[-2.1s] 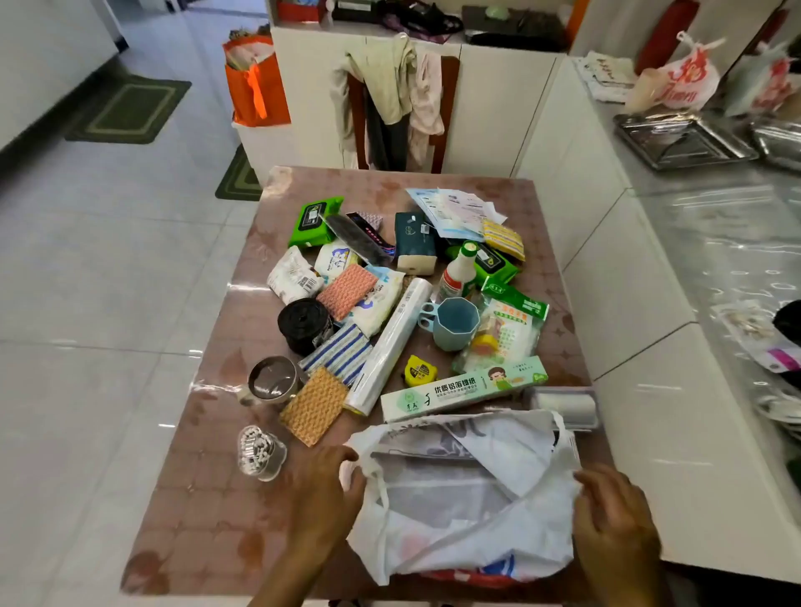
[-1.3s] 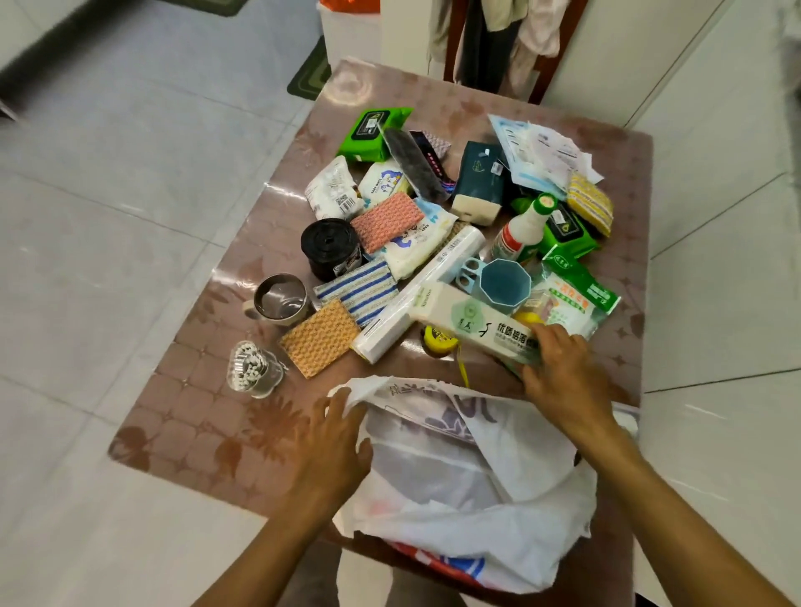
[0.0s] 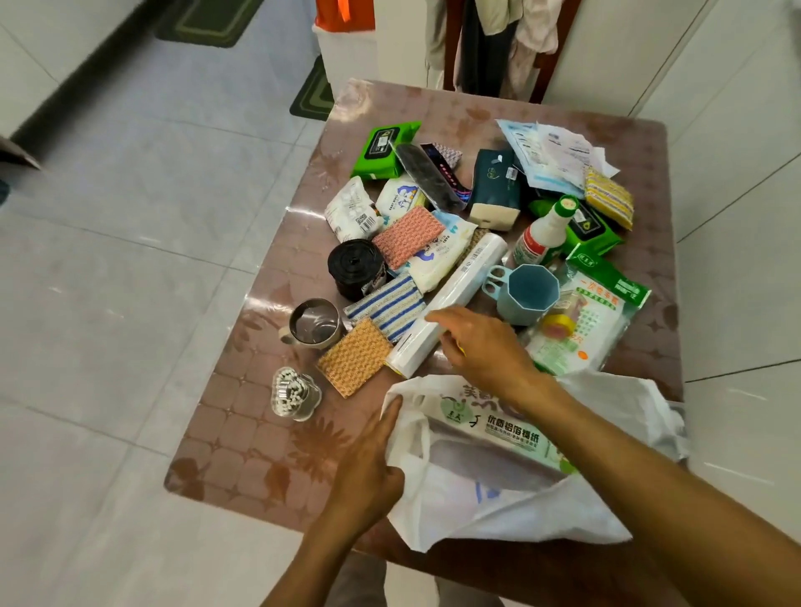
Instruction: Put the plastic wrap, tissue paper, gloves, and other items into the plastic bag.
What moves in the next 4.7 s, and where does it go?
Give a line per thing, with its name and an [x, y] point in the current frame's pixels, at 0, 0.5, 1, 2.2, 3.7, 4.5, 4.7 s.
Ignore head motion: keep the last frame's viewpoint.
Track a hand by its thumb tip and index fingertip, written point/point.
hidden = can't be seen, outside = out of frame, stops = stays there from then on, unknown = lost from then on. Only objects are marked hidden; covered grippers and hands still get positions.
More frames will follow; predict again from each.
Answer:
white plastic bag: [513, 469] [501, 463] [518, 452] [522, 464] [527, 476] [539, 474] [539, 473]
plastic wrap roll: [448, 302] [423, 229] [466, 416] [516, 454] hidden hidden hidden
green and white pack of disposable gloves: [588, 315] [588, 315] [588, 315] [584, 317] [514, 493] stops
small clear bottle with yellow cap: [562, 317] [562, 317] [562, 317] [562, 317] [562, 317] [452, 458] [446, 484]
left hand: [401, 462]/[401, 388] [390, 458]/[389, 384] [386, 457]/[396, 380] [406, 457]/[432, 383] [415, 438]/[412, 383] [411, 463]/[403, 383] [433, 464]/[431, 384]
right hand: [449, 339]/[429, 317] [430, 264]/[434, 220] [486, 461]/[480, 406] [565, 336]/[584, 336] [551, 348]/[550, 347] [449, 477]/[446, 454] [483, 452]/[480, 429]

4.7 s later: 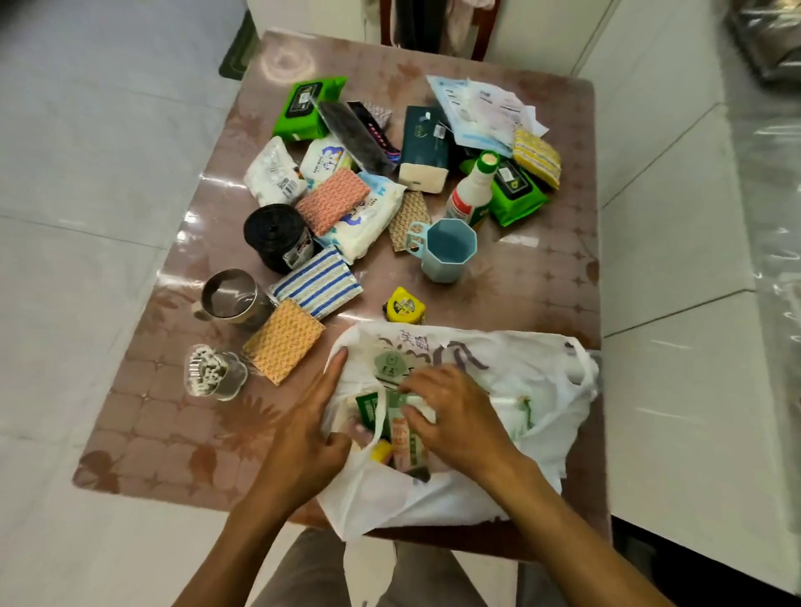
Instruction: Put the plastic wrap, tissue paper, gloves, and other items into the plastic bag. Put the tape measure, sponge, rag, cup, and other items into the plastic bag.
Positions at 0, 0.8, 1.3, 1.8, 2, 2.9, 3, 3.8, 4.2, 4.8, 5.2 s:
white plastic bag: [453, 426] [440, 452] [468, 449] [457, 446] [461, 444] [440, 452] [445, 451] [466, 457] [451, 454] [451, 454] [470, 467]
lint roller with clear cover: hidden [568, 376] [661, 314] [393, 374] [406, 375] [422, 395] stops
yellow tape measure: [403, 307] [403, 307] [403, 307] [403, 307] [403, 307] [398, 302] [404, 301] [443, 504] stops
orange woven sponge: [283, 340] [283, 340] [283, 340] [283, 340] [283, 340] [283, 340] [283, 340] [283, 340] [281, 334] [276, 323] [479, 403]
left hand: [353, 428]/[343, 347] [352, 435]/[377, 371] [330, 435]/[337, 359] [323, 437]/[339, 357] [328, 434]/[344, 356] [333, 407]/[356, 381] [330, 408]/[355, 380] [334, 438]/[348, 382] [298, 361]/[311, 346] [265, 342]/[263, 313] [416, 393]/[415, 358]
right hand: [404, 412]/[401, 389] [564, 422]/[573, 420] [648, 376]/[641, 360] [425, 404]/[418, 382] [473, 402]/[471, 376] [392, 316]/[407, 302] [392, 312]/[414, 308] [459, 469]/[452, 448] [385, 364]/[374, 358] [471, 391]/[467, 377] [483, 420]/[478, 379]

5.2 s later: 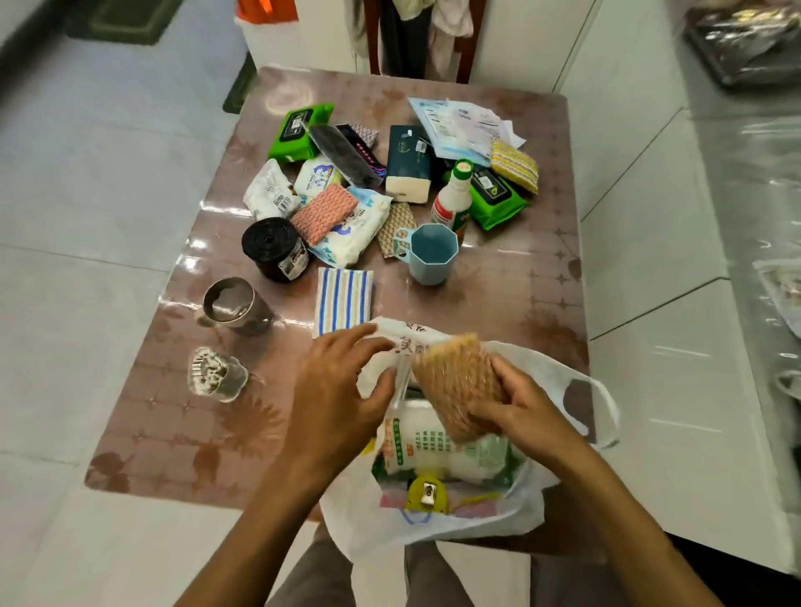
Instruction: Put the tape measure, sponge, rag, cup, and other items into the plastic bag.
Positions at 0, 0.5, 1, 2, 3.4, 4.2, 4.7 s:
white plastic bag: [451, 444] [451, 436] [439, 409] [451, 410] [444, 400] [422, 403] [443, 409]
orange woven sponge: [458, 386] [447, 430] stops
blue and white striped sponge: [343, 302] [343, 302] [343, 302] [307, 291] [451, 385] stops
light blue cup: [432, 253] [432, 253] [432, 253] [432, 253] [432, 253] [451, 203] [400, 440]
left hand: [395, 374]/[394, 341] [362, 425]/[340, 349] [296, 381]/[290, 352] [309, 307]/[299, 287] [306, 355]/[327, 337] [281, 344]/[317, 361] [306, 421]/[328, 340]
right hand: [463, 401]/[456, 362] [542, 384]/[536, 365] [529, 325]/[535, 276] [481, 418]/[472, 381] [521, 309]/[521, 247] [462, 263]/[444, 234] [419, 455]/[408, 460]

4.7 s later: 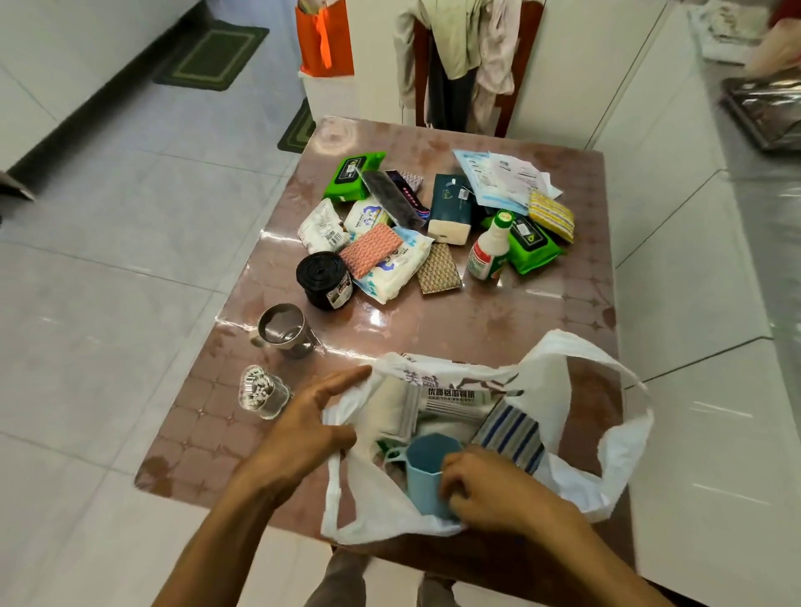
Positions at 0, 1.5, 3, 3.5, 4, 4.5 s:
white plastic bag: [482, 444] [476, 418] [521, 427] [495, 419] stops
light blue cup: [432, 472] [437, 430] stops
clear cotton swab jar: [263, 392] [264, 381] [483, 371] [467, 357] stops
translucent grey mug: [285, 330] [285, 330] [285, 330] [280, 325] [345, 297] [518, 425]
left hand: [351, 443]/[377, 369] [284, 391]/[257, 364] [400, 370]/[416, 359] [320, 327]/[316, 322] [355, 319]/[359, 310] [436, 461]/[451, 393]
right hand: [451, 489]/[439, 493] [429, 392]/[408, 375] [484, 362]/[505, 361] [475, 351]/[463, 344] [493, 361]/[509, 316] [504, 453]/[517, 379]

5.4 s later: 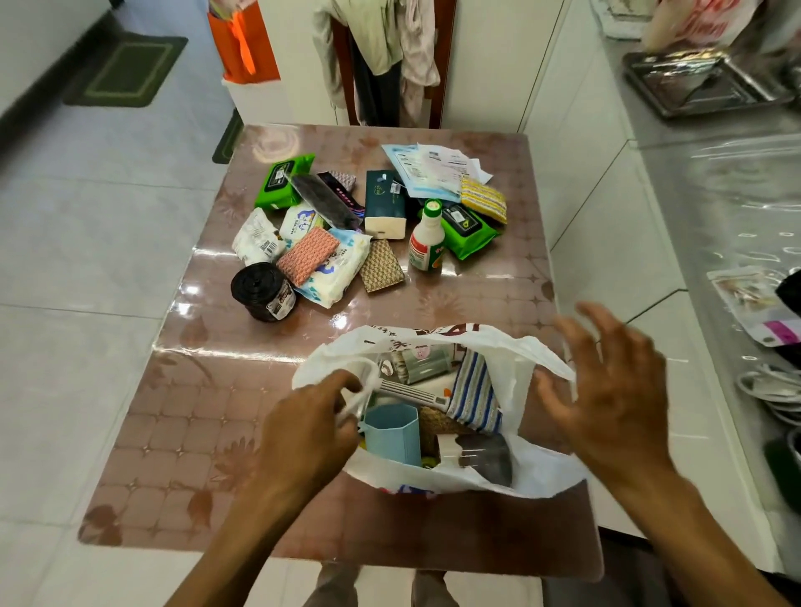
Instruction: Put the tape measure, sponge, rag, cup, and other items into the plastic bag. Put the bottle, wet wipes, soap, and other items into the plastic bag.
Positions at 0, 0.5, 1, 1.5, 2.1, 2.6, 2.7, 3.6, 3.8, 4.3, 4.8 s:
white plastic bag: [438, 407] [425, 375] [413, 367] [428, 393] [428, 393] [428, 393] [428, 393] [427, 392] [448, 388] [427, 378] [440, 373]
black roll of garbage bags: [263, 292] [263, 292] [263, 292] [263, 292] [271, 283] [260, 225] [289, 216] [400, 326] [389, 342] [381, 342] [381, 342]
left hand: [344, 403]/[361, 382] [311, 285]/[307, 333] [284, 302]/[286, 334] [259, 306]/[278, 365] [286, 296]/[266, 260] [260, 214]/[242, 199] [285, 206]/[269, 189] [308, 383]/[340, 327] [308, 374]/[341, 337] [326, 340]/[356, 324] [321, 367]/[342, 340]
right hand: [540, 377]/[562, 325] [579, 245]/[546, 255] [554, 270]/[534, 259] [431, 275]/[460, 228] [414, 270]/[399, 285] [371, 297]/[368, 279] [363, 274]/[365, 247] [401, 350]/[417, 318] [410, 358]/[409, 335] [394, 208]/[387, 197] [422, 232]/[428, 216]

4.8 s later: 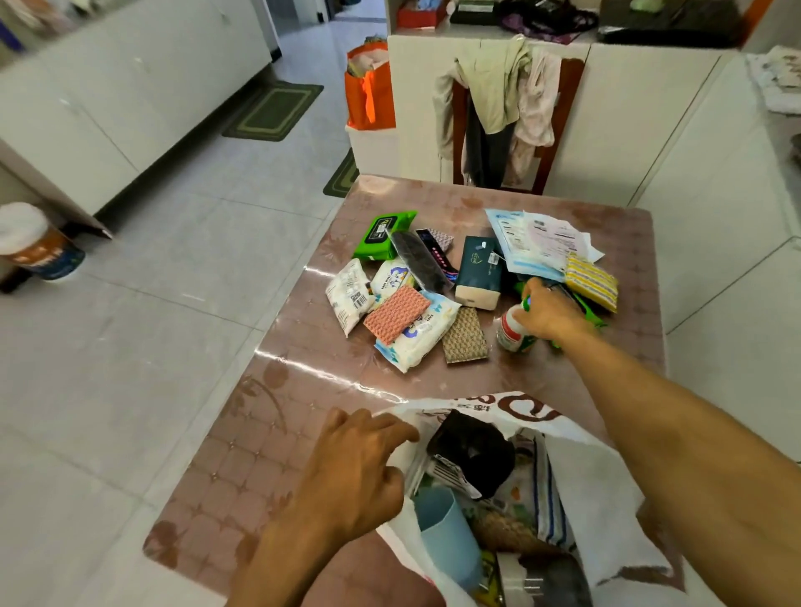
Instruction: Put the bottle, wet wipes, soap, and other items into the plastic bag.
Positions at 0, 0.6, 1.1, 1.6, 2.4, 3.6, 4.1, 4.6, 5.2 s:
white plastic bag: [519, 501] [531, 523] [509, 535] [513, 553] [499, 508] [501, 468] [472, 426] [459, 391] [482, 409]
white bottle with green cap: [516, 325] [567, 409] [518, 539] [503, 532] [502, 427] stops
pink woven sponge: [397, 314] [397, 314] [397, 314] [397, 314] [397, 314] [397, 314] [393, 313] [395, 327] [493, 327]
left hand: [391, 469]/[416, 440] [386, 481]/[413, 457] [389, 473]/[402, 472] [418, 487]/[428, 470] [396, 366]/[404, 390] [354, 369]/[347, 404] [386, 345]/[375, 367] [372, 326]/[368, 351] [373, 317]/[378, 326]
right hand: [517, 316]/[527, 300] [612, 401]/[634, 398] [533, 518]/[549, 522] [516, 460]/[518, 454] [662, 415]/[648, 395] [462, 354]/[456, 345] [406, 305]/[408, 292] [419, 345]/[396, 303] [486, 348]/[493, 331]

